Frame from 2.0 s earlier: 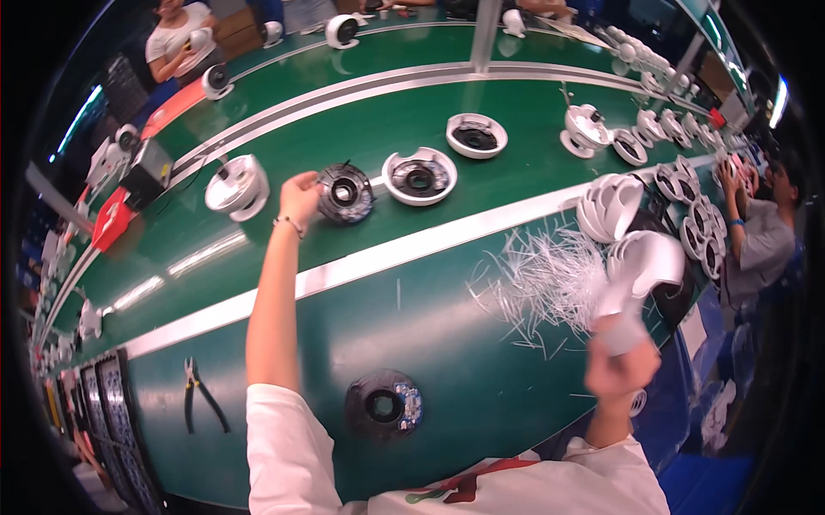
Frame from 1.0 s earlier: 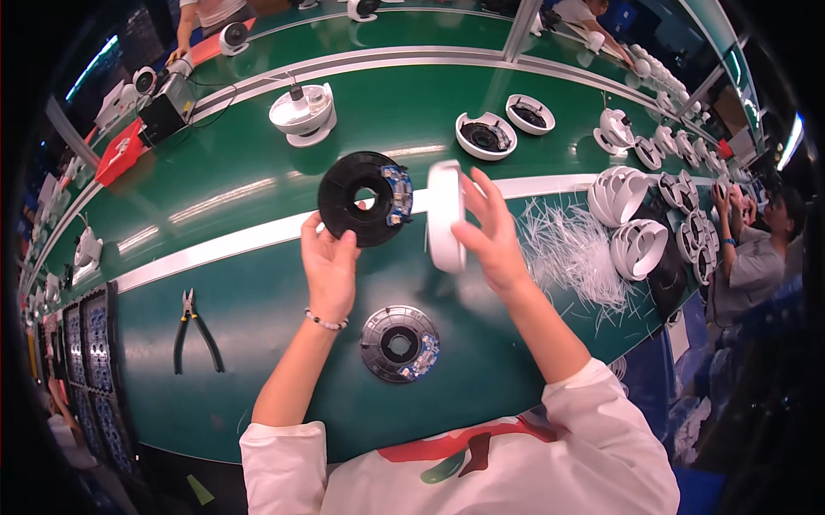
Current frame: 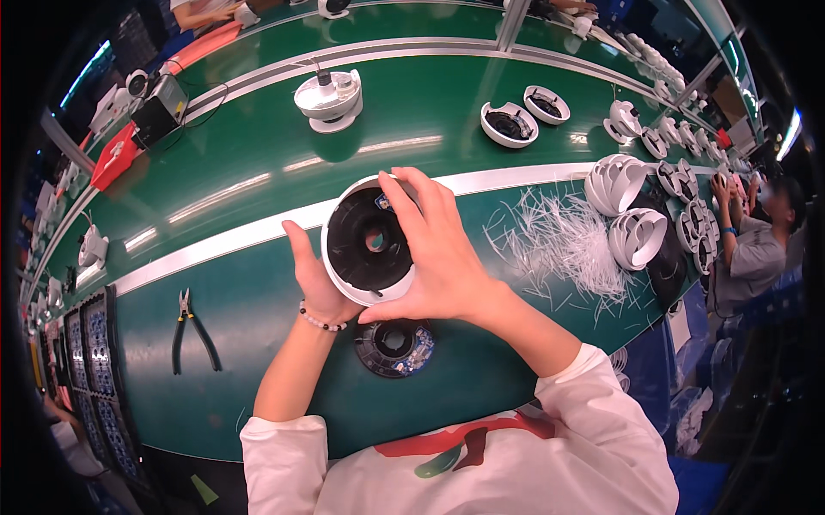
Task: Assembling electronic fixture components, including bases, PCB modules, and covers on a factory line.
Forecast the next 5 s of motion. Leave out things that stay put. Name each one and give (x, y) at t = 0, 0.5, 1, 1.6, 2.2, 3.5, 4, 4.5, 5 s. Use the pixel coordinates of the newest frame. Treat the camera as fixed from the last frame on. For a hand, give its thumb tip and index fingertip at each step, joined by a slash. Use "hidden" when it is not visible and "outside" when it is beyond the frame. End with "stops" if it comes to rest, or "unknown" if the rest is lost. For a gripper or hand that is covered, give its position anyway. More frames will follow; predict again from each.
black disc with circuit board: (373, 239) (350, 227) (278, 154) (398, 127) stops
white ring cover: (370, 241) (349, 226) (278, 155) (398, 125) stops
black disc with circuit board: (394, 344) (394, 344) (394, 344) (394, 344) (355, 259) (378, 265) (380, 275) (367, 218) (280, 160)
white ring cover: hidden hidden (644, 239) (635, 234) (457, 341) (380, 256) (376, 271) (368, 211) (280, 158)
left hand: (293, 217)/(370, 191) (319, 238)/(349, 196) (253, 154)/(258, 149) (359, 330)/(365, 277) (339, 260)/(332, 230) (319, 237)/(376, 226) (292, 232)/(379, 218) (326, 196)/(355, 189) (236, 166)/(222, 166)
right hand: (376, 312)/(390, 175) (335, 289)/(397, 175) (629, 246)/(652, 233) (622, 217)/(624, 222) (423, 378)/(432, 366) (374, 323)/(418, 199) (395, 337)/(373, 215) (369, 282)/(400, 193) (363, 343)/(352, 292)

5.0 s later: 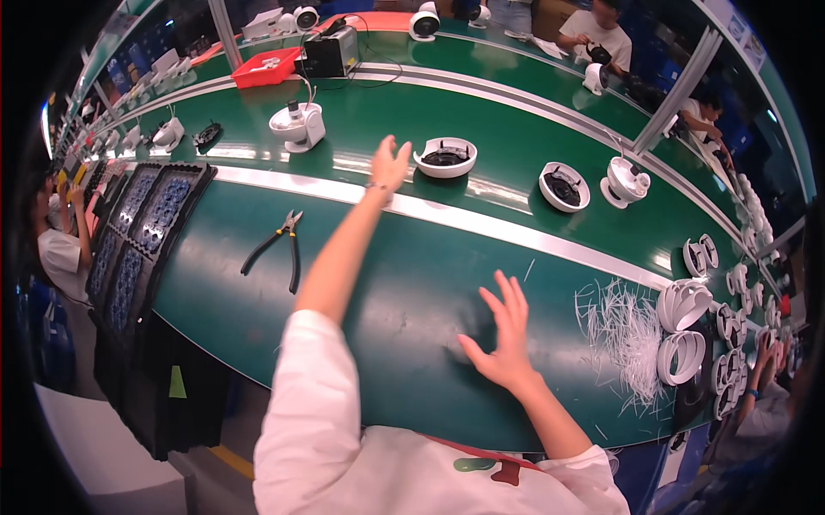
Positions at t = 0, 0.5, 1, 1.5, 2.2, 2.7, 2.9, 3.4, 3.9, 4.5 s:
black and yellow cutting pliers: (281, 242) (290, 227) (663, 330) (654, 341) (673, 306) (668, 279) (664, 277) (645, 323) (630, 342) (632, 337)
white camera housing with wires: (625, 182) (625, 182) (625, 182) (628, 184) (644, 228) (644, 259) (648, 263) (609, 226) (602, 200) (491, 146)
left hand: (408, 144)/(390, 136) (267, 225)/(263, 224) (648, 319)/(654, 316) (635, 195)/(627, 200) (620, 237)/(628, 207) (612, 271)/(624, 234) (615, 274)/(627, 235) (573, 257)/(569, 203) (569, 242)/(564, 193) (484, 150)/(483, 161)
right hand: (464, 337)/(485, 291) (461, 352)/(497, 288) (643, 334)/(636, 297) (644, 329)/(642, 317) (666, 316)/(691, 297) (667, 302)/(690, 281) (664, 300)/(682, 285) (632, 320)/(649, 311) (619, 335)/(634, 321) (625, 332)/(638, 316)

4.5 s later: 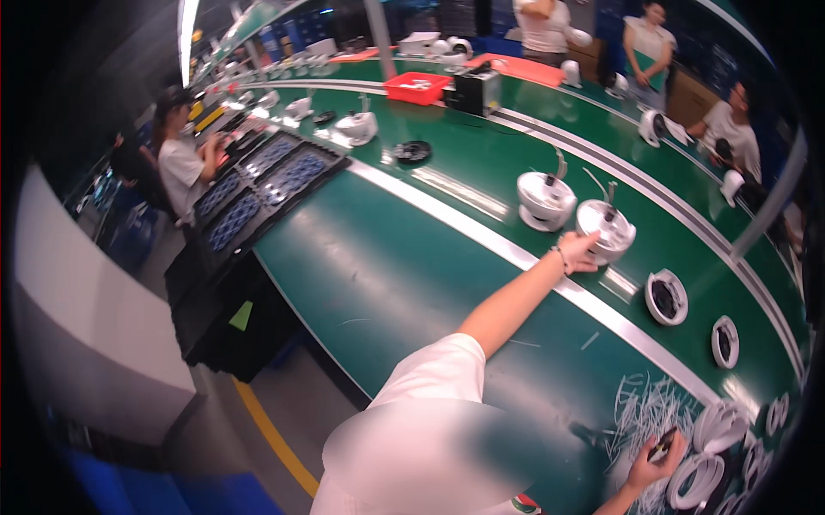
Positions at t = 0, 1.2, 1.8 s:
black and yellow cutting pliers: (661, 448) (593, 350) (575, 337)
white camera housing with wires: (605, 230) (630, 243) (630, 243)
white camera housing with wires: (545, 201) (561, 288) (547, 281)
left hand: (599, 233)/(596, 242) (517, 304)/(534, 255) (505, 297)/(522, 245)
right hand: (657, 440)/(675, 429) (601, 350)/(560, 355) (588, 329)/(540, 345)

